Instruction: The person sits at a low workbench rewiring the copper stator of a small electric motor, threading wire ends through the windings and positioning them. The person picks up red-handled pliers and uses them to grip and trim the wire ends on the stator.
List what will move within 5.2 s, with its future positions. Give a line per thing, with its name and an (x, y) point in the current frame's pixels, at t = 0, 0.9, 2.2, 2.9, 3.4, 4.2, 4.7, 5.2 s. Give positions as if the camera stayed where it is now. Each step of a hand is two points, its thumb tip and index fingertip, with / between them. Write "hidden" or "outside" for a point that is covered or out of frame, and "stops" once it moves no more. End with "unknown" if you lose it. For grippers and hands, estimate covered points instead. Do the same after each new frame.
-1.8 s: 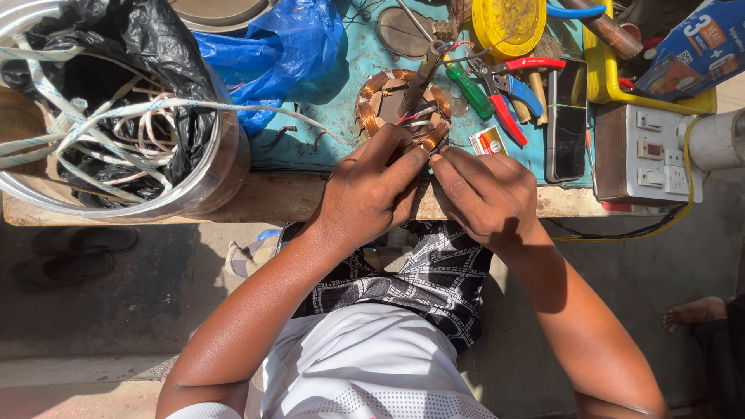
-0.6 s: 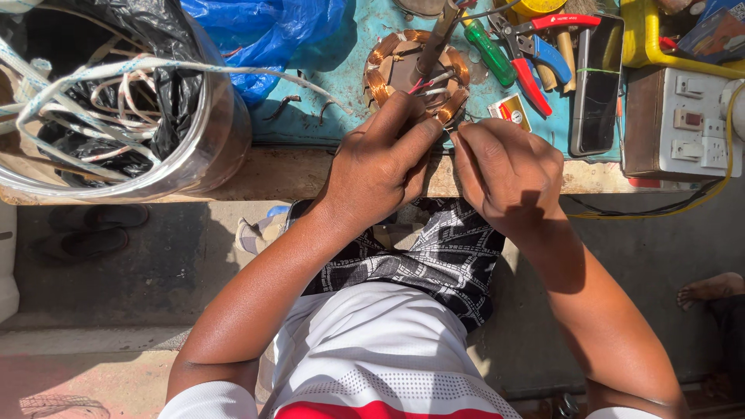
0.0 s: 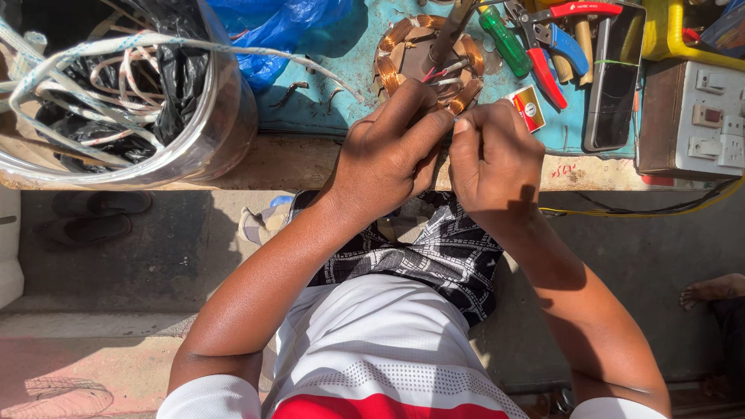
right hand: (459, 122)/(466, 126) (458, 137)/(463, 119) (458, 128)/(464, 122) (462, 144)/(462, 121) (454, 131)/(462, 116) (457, 122)/(464, 104) (451, 131)/(456, 113) (454, 123)/(456, 109)

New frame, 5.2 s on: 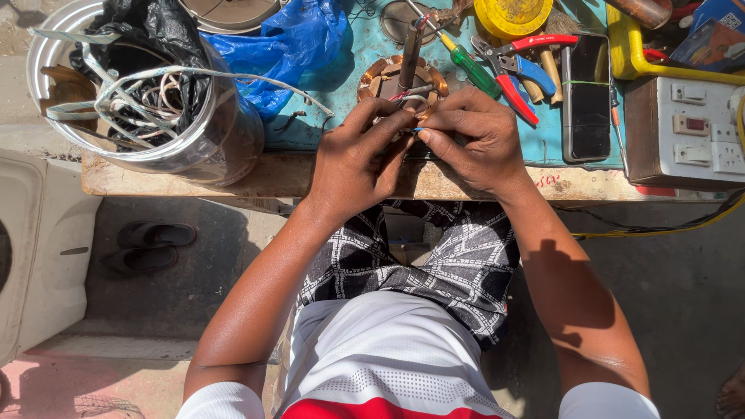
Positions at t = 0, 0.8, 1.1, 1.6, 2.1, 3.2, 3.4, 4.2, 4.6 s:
copper-wound motor stator with shaft and lead wires: (403, 93) (411, 99) (418, 97) (413, 104) (411, 104) (406, 103) stops
left hand: (404, 143)/(412, 116) (382, 125)/(408, 106) (368, 124)/(415, 100) (396, 126)/(419, 111) (395, 128)/(413, 114) (385, 131)/(412, 106) (381, 130)/(409, 105) (395, 131)/(416, 102) (390, 132)/(412, 103)

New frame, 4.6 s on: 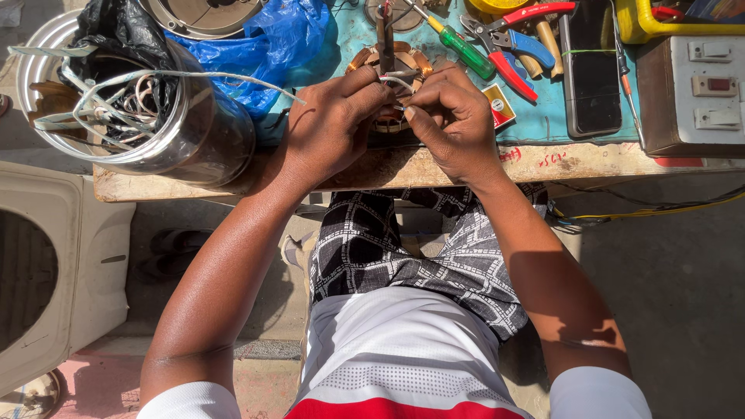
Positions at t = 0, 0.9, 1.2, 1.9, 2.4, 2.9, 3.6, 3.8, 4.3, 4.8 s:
copper-wound motor stator with shaft and lead wires: (390, 86) (392, 87) (390, 86) (375, 100) (393, 101) (393, 100) (388, 96) stops
left hand: (378, 118)/(395, 86) (373, 115)/(401, 86) (380, 123)/(394, 101) (367, 104)/(368, 56) (368, 81)/(375, 37) (374, 89)/(382, 53) (383, 99)/(383, 63) (384, 97)/(389, 70) (389, 81)/(381, 59) (386, 102)/(391, 72)
right hand: (405, 111)/(412, 111) (409, 113)/(407, 105) (408, 112)/(406, 102) (386, 104)/(383, 73) (394, 91)/(399, 80) (399, 86)/(405, 81) (405, 102)/(412, 87) (404, 106)/(410, 82) (400, 83)/(405, 56) (400, 85)/(411, 59)

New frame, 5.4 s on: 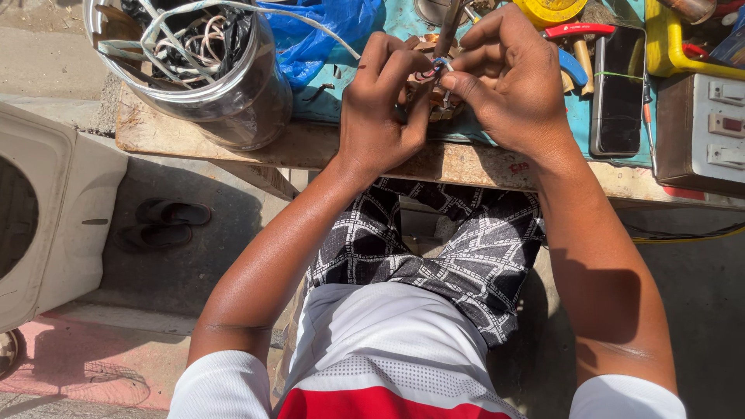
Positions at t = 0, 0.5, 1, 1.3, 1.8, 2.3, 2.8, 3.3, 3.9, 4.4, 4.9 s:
copper-wound motor stator with shaft and lead wires: (433, 77) (429, 71) (429, 71) (429, 71) (439, 82) (444, 85) stops
left hand: (427, 86)/(428, 64) (451, 113)/(443, 103) (450, 117)/(446, 103) (451, 119)/(449, 101) (442, 77)/(440, 60) (444, 88)/(437, 64) (441, 93)/(439, 68) (441, 83)/(434, 60) (438, 86)/(435, 53) (442, 78)/(439, 58) (445, 85)/(437, 57)
right hand: (447, 74)/(469, 44) (455, 75)/(480, 40) (462, 79)/(484, 32) (461, 83)/(471, 35) (460, 82)/(475, 37) (459, 86)/(478, 40) (456, 97)/(475, 41) (450, 90)/(469, 49) (460, 77)/(480, 54) (453, 60)/(463, 40) (452, 69)/(469, 50)

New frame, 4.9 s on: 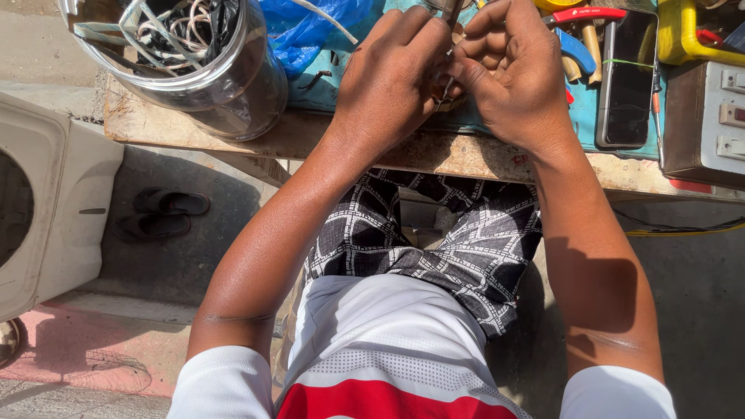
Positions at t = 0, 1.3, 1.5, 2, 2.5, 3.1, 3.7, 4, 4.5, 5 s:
copper-wound motor stator with shaft and lead wires: (445, 74) (438, 59) (436, 59) (443, 58) (443, 59) (447, 57) stops
left hand: (447, 72)/(439, 42) (427, 103)/(440, 75) (426, 126)/(440, 91) (426, 139)/(440, 106) (430, 147)/(448, 106) (433, 134)/(443, 108) (449, 113)/(446, 92) (449, 111)/(450, 98) stops
right hand: (454, 55)/(473, 34) (450, 91)/(457, 56) (451, 104)/(457, 71) (455, 113)/(460, 95) (459, 110)/(459, 86) (458, 113)/(460, 101) (458, 111)/(458, 99) (468, 114)/(470, 68) (471, 105)/(474, 61) (525, 61)/(538, 35)

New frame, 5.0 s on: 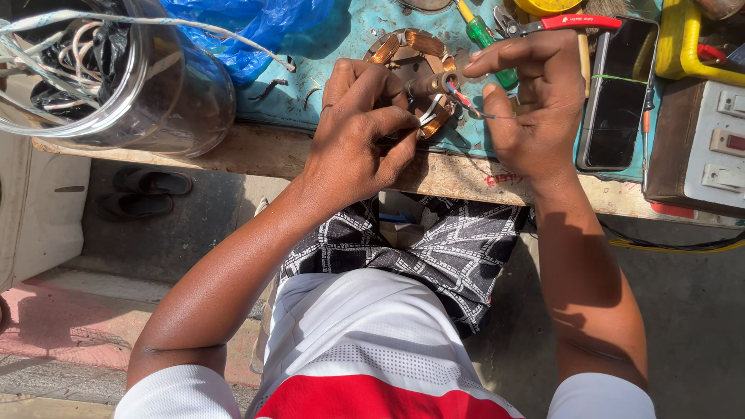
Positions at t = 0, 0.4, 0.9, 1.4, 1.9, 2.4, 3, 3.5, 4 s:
copper-wound motor stator with shaft and lead wires: (411, 81) (410, 78) (411, 81) (413, 86) (410, 94) (415, 96) (412, 93) (394, 74) (384, 69)
left hand: (409, 141)/(409, 128) (410, 139)/(408, 127) (408, 144)/(403, 127) (414, 148)/(406, 123) (395, 141)/(394, 129) (405, 148)/(402, 124) (409, 147)/(403, 133) (406, 142)/(412, 117) (403, 140)/(413, 110)
right hand: (490, 90)/(504, 65) (434, 134)/(428, 116) (429, 135)/(421, 121) (425, 137)/(423, 121) (429, 128)/(425, 123) (430, 129)/(424, 120) (449, 113)/(446, 98) outside outside

